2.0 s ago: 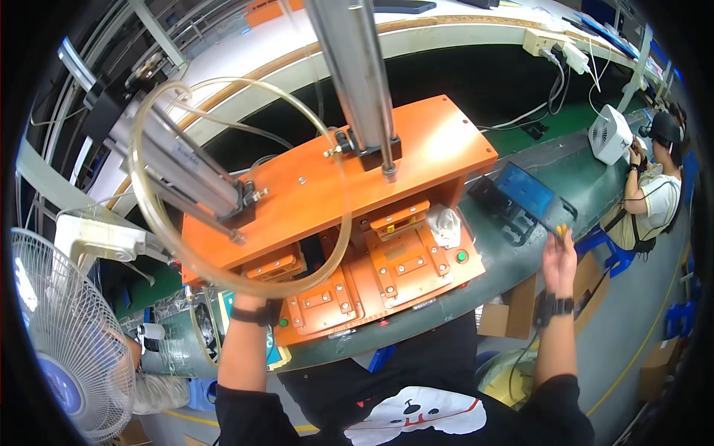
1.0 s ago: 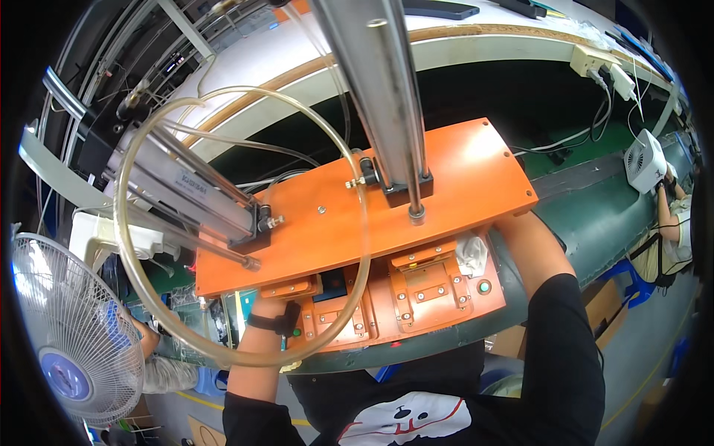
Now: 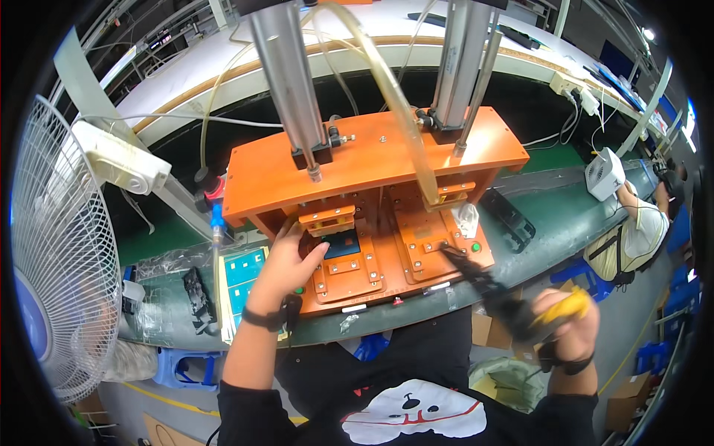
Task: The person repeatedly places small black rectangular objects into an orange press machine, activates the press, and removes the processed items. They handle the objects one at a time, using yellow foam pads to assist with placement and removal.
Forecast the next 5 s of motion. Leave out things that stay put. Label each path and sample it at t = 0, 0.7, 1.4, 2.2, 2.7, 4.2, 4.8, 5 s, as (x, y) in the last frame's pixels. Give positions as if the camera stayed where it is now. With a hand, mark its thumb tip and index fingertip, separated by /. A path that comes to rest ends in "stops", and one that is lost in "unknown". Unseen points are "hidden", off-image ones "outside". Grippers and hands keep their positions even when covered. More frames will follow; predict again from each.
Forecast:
black plastic phone frame: (493, 295) (335, 249) (338, 261) (338, 261) (338, 261) (541, 229) (503, 176) hidden
blue adhesive film: hidden (242, 325) (242, 325) (242, 325) (253, 326) (336, 254) (326, 244) (325, 246)
left hand: (323, 250)/(318, 226) (306, 325)/(300, 311) (316, 314)/(307, 293) (296, 333)/(275, 315) (289, 334)/(273, 321) (313, 232)/(311, 216) (305, 224)/(302, 211) (301, 224)/(298, 210)
right hand: (551, 333)/(541, 310) (364, 287)/(347, 263) (348, 335)/(332, 298) (309, 352)/(296, 317) (311, 354)/(296, 321) (570, 275)/(565, 268) (504, 179)/(499, 178) (467, 167)/(466, 165)

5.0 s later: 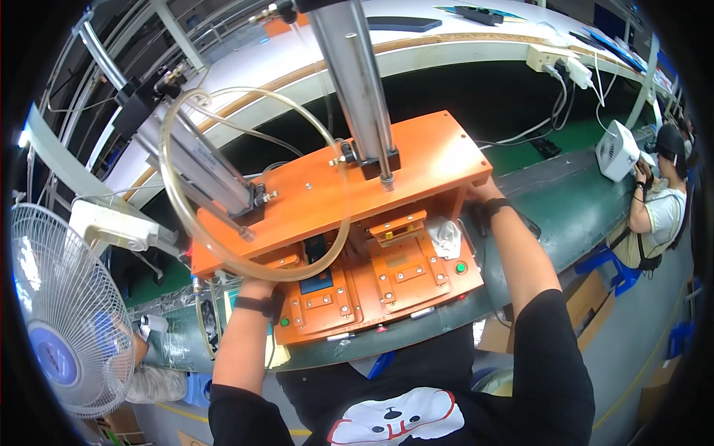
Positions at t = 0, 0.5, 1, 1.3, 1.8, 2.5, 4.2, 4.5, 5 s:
black plastic phone frame: (524, 224) (508, 228) (444, 309) (344, 320) (321, 293) (312, 292) (312, 292) (315, 291) (453, 321)
blue adhesive film: (250, 325) (250, 325) (250, 325) (250, 325) (250, 325) (250, 325) (208, 328) (221, 392) (324, 316)
left hand: (292, 255)/(289, 242) (301, 311)/(295, 291) (371, 395)/(363, 361) (369, 392)/(357, 357) (329, 323)/(321, 288) (314, 355)/(296, 325) (190, 322)/(191, 323) (212, 388)/(213, 385) (300, 289)/(301, 278)
right hand: (461, 172)/(462, 170) (519, 245)/(532, 221) (475, 360)/(430, 327) (385, 346)/(349, 337) (401, 340)/(385, 337) (350, 375)/(346, 364) (304, 385)/(298, 371) (327, 334)/(328, 324) (535, 297)/(524, 288)

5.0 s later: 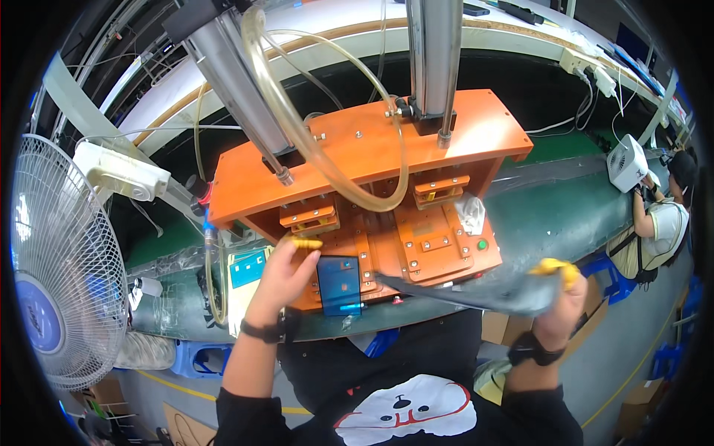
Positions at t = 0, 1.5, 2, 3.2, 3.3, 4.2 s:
blue adhesive film: (339, 284) (333, 246) (333, 246) hidden hidden hidden
left hand: (314, 255)/(315, 244) (285, 357)/(282, 333) (210, 253)/(204, 244) (198, 348)/(197, 345) (200, 347)/(199, 343) (284, 350)/(276, 336)
right hand: (552, 274)/(543, 265) (487, 156)/(488, 152) (550, 179)/(549, 175) (374, 282)/(365, 272) (372, 279)/(362, 270) (342, 305)/(332, 276)

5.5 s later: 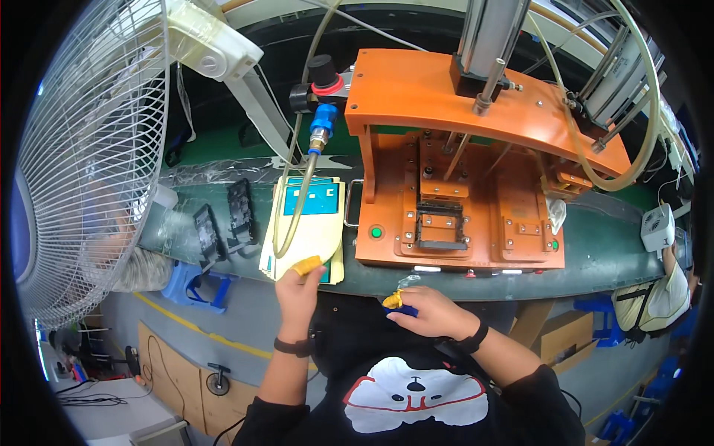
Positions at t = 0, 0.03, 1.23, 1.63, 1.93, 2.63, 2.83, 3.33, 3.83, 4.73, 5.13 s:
black plastic phone frame: (441, 220) (441, 220) (441, 220) (441, 220) (441, 220) (551, 275) (590, 265) (589, 191) (582, 173) hidden hidden
black plastic phone frame: hidden hidden hidden hidden hidden hidden hidden hidden hidden (606, 250) (491, 273)
blue adhesive film: (311, 198) (310, 199) (394, 295) (439, 330) (435, 307) (405, 231) (409, 206) (410, 188) (410, 195) (434, 195) (434, 195)
pale yellow backing sheet: (309, 226) (308, 225) (458, 299) (504, 401) hidden hidden hidden hidden hidden hidden hidden
left hand: (318, 268)/(314, 260) (314, 265)/(310, 257) (333, 299)/(342, 285) (396, 305)/(403, 296) (408, 306)/(413, 296) (387, 194)/(390, 178) (399, 171)/(402, 154) (394, 160)/(397, 148) (393, 166)/(397, 150) (400, 259)/(400, 237) (379, 271)/(378, 251)
right hand: (392, 319)/(393, 307) (389, 319)/(390, 308) (478, 315)/(475, 303) (503, 413)/(504, 410) (521, 330)/(526, 324) (611, 280)/(606, 270) (617, 300)/(613, 294) (599, 218)/(594, 215) (559, 184)/(558, 169) (619, 270)/(620, 264) (507, 347)/(503, 338)

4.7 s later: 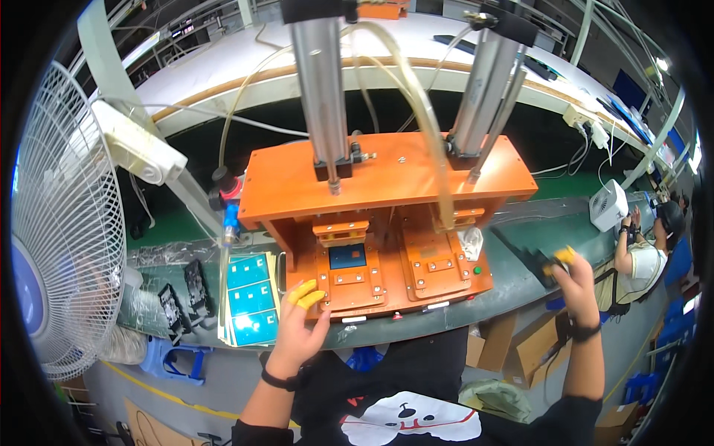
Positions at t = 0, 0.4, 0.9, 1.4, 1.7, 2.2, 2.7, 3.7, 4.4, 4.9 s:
black plastic phone frame: (529, 256) (385, 315) (338, 267) (339, 268) (330, 273) (330, 273) (330, 273) (393, 298) (514, 223) hidden
blue adhesive film: (255, 328) (255, 328) (255, 328) (255, 328) (255, 328) (259, 328) (180, 311) (330, 316) (332, 257) (334, 250)
left hand: (325, 315)/(320, 296) (310, 327)/(304, 311) (285, 341)/(273, 328) (289, 337)/(272, 323) (284, 334)/(271, 323) (266, 323)/(257, 318) (159, 310)/(158, 306) (302, 294)/(306, 275) (315, 224)/(314, 211) (314, 234)/(313, 219)
right hand: (551, 269)/(551, 262) (431, 372)/(419, 365) (363, 298)/(347, 277) (352, 306)/(352, 275) (325, 336)/(313, 299) (291, 360)/(289, 337) (288, 370)/(286, 356) (443, 314)/(443, 299) (531, 248)/(525, 246) (475, 213)/(473, 214)

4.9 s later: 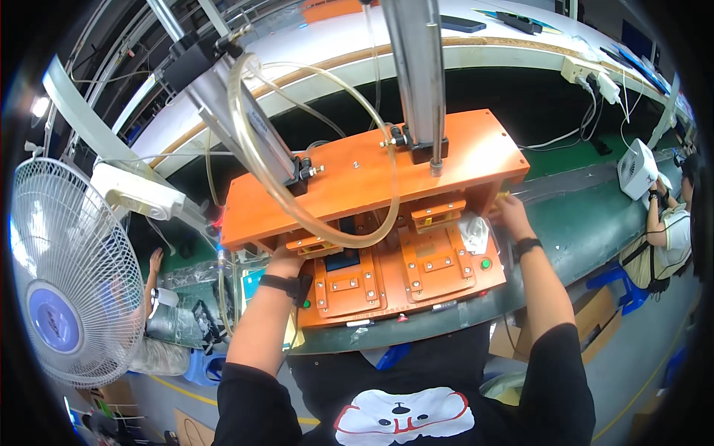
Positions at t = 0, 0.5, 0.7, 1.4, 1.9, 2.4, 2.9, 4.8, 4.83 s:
black plastic phone frame: (222, 306) (222, 306) (222, 306) (222, 306) (211, 327) (347, 362) (346, 272) (366, 281) (366, 281)
blue adhesive film: (265, 307) (265, 307) (265, 307) (265, 307) (265, 307) (265, 307) (265, 307) (229, 303) (226, 306)
left hand: (322, 241)/(320, 226) (328, 231)/(324, 217) (327, 232)/(323, 217) (232, 336)/(221, 325) (215, 364)/(214, 354) (327, 423)/(338, 417) (345, 309)/(347, 285) (213, 297)/(213, 296) (201, 298)/(201, 298)
right hand: (494, 198)/(492, 198) (533, 270)/(531, 266) (532, 265)/(531, 260) (531, 281)/(528, 271) (433, 340)/(427, 336) (405, 359)/(400, 355) (447, 354)/(445, 351) (319, 364)/(310, 350) (318, 364)/(309, 351)

